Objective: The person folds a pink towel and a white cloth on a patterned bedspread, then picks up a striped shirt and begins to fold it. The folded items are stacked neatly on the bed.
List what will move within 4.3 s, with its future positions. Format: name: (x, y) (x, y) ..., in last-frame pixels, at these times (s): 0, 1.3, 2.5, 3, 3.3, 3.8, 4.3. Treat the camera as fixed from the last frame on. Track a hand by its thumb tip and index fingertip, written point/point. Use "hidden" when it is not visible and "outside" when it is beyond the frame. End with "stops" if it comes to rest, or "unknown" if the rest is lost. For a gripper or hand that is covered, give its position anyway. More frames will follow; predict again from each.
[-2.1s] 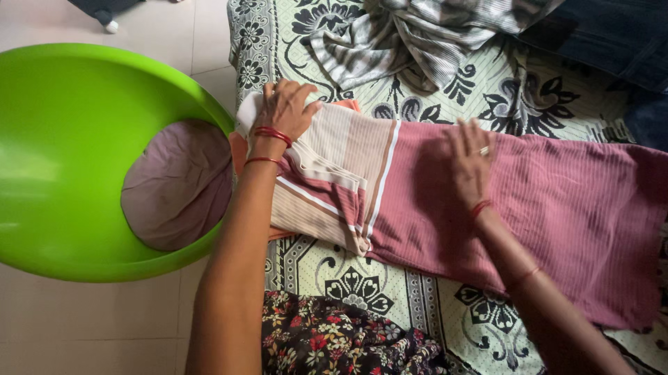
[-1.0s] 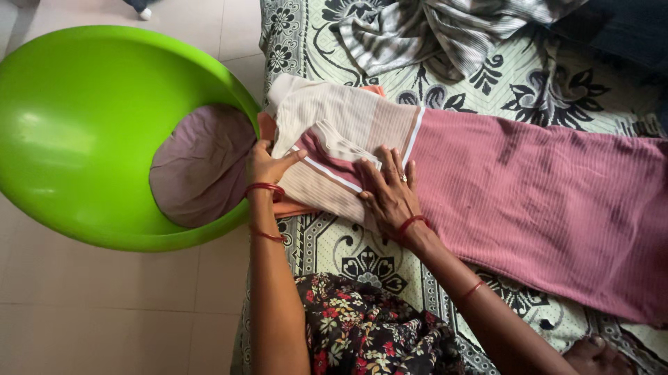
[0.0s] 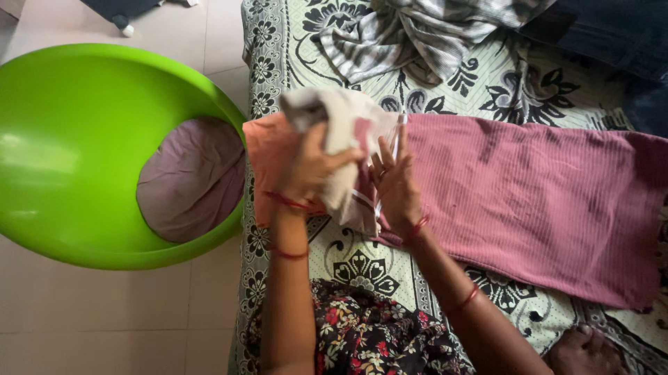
pink ribbed garment with cream top: (475, 196) (535, 207) (514, 192) (515, 190) (522, 189) (523, 203) (526, 204)
left hand: (357, 152)/(354, 125) (403, 203)/(424, 163) (403, 208)/(412, 179) (398, 217)/(404, 174) (397, 208)/(398, 174) (392, 198)/(400, 180) (394, 194)/(382, 190)
right hand: (415, 154)/(404, 127) (465, 177)/(464, 175) (406, 111)/(413, 112) (400, 112)/(412, 102) (416, 99)/(424, 97) (428, 157)/(440, 120) (434, 160)/(449, 125)

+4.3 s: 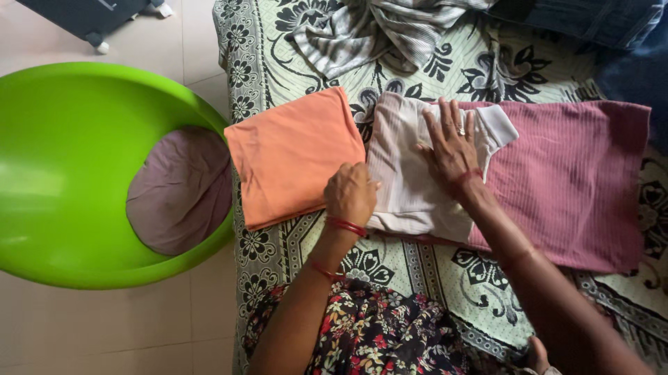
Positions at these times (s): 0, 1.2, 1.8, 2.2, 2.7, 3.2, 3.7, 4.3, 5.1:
pink ribbed garment with cream top: (506, 179) (523, 178) (525, 176) (532, 174) (574, 173) (558, 155) (590, 167) (623, 184) (602, 184)
left hand: (376, 181)/(364, 179) (409, 209)/(401, 173) (406, 187)/(393, 171) (415, 188)/(391, 151) (527, 181)/(500, 109) (642, 204)/(637, 138) outside (628, 126)/(647, 100) (577, 138)/(583, 102)
right hand: (414, 144)/(426, 107) (463, 152)/(490, 117) (477, 147)/(498, 115) (476, 152)/(499, 119) (542, 127)/(517, 109) (534, 166)/(543, 145) outside/(667, 116) outside (637, 131)/outside

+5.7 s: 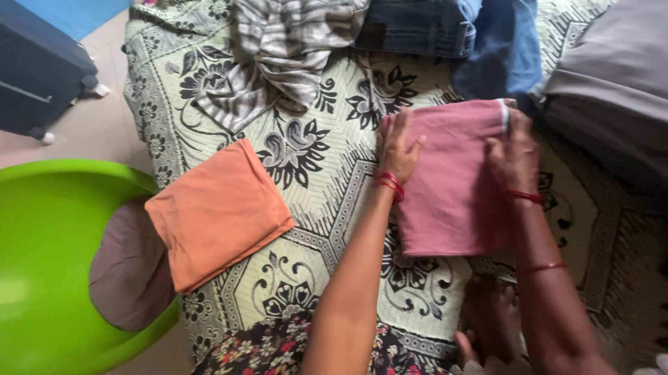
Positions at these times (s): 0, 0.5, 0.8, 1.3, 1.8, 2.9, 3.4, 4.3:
pink ribbed garment with cream top: (454, 179) (458, 183) (449, 181) (378, 172) (371, 171) (375, 178) (372, 171) (375, 180)
left hand: (424, 137)/(409, 108) (420, 142)/(381, 135) (410, 146)/(378, 143) (323, 156)/(314, 147) (315, 153)/(277, 144) (327, 167)/(303, 145) (381, 207)/(350, 182) (374, 242)/(347, 208)
right hand: (493, 140)/(514, 112) (487, 149)/(499, 161) (473, 145)/(478, 146) (391, 129)/(394, 130) (396, 114)/(395, 96) (383, 130)/(393, 100) (377, 197)/(379, 160) (440, 189)/(440, 158)

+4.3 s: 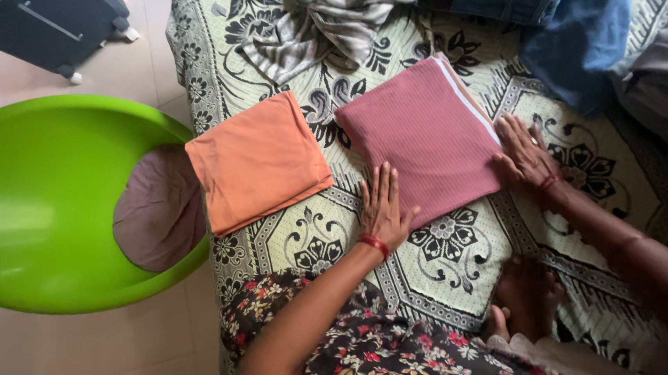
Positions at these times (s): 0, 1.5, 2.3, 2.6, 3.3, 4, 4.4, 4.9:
pink ribbed garment with cream top: (423, 141) (428, 137) (439, 136) (439, 135) (429, 141) stops
left hand: (417, 206)/(391, 168) (380, 131)/(383, 112) (377, 119)/(389, 100) (382, 122)/(389, 98) (396, 120)/(380, 91) (420, 153)/(398, 121) (397, 167)/(383, 136) (364, 150)/(355, 151)
right hand: (495, 155)/(498, 121) (446, 138)/(437, 113) (396, 206)/(379, 179) (412, 225)/(395, 198) (404, 90)/(411, 59) (440, 137)/(444, 100) (476, 129)/(494, 97) (485, 126)/(492, 102)

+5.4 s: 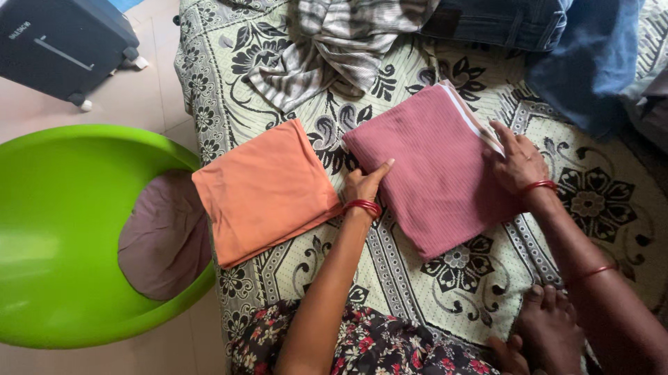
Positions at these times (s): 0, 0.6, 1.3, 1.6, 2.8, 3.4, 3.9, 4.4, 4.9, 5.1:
pink ribbed garment with cream top: (435, 169) (442, 161) (425, 73) (453, 148) (466, 164) (461, 164) (464, 166) (463, 160) (458, 159) (458, 162)
left hand: (392, 165)/(372, 178) (423, 138)/(397, 136) (490, 109)/(475, 50) (490, 168)/(490, 158) (430, 155)/(422, 130) (400, 145)/(401, 126) (394, 146)/(385, 130) (386, 136)/(374, 124) (380, 135)/(362, 130) (378, 132)/(367, 130)
right hand: (488, 152)/(496, 128) (464, 126)/(463, 112) (440, 89)/(399, 92) (466, 146)/(430, 150) (484, 150)/(489, 108) (491, 104)/(503, 76) (501, 101)/(506, 89) (520, 85)/(528, 72) (496, 81)/(508, 72) (501, 82)/(505, 81)

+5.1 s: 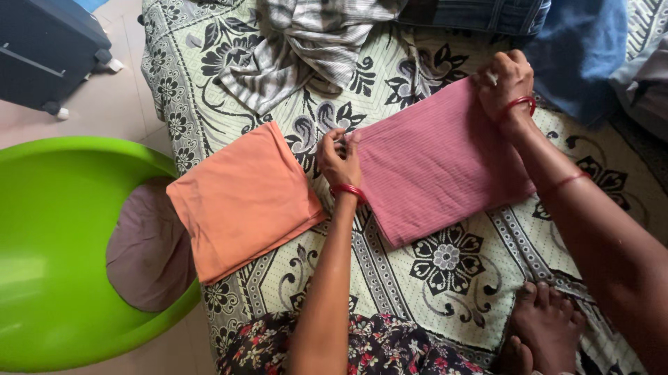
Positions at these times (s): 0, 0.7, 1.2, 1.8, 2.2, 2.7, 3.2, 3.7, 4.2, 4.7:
left hand: (355, 135)/(344, 133) (380, 152)/(368, 127) (356, 166)/(328, 145) (416, 219)/(394, 186) (391, 215)/(368, 186) (372, 193)/(343, 186) (376, 183)/(352, 182) (383, 182)/(367, 195) (380, 186)/(362, 191) (375, 183)/(362, 191)
right hand: (482, 74)/(485, 72) (463, 104)/(463, 78) (483, 123)/(495, 83) (477, 191)/(475, 151) (515, 163)/(513, 132) (514, 146)/(530, 138) (513, 142)/(526, 146) (502, 148)/(522, 158) (503, 148)/(517, 159) (507, 150)/(522, 155)

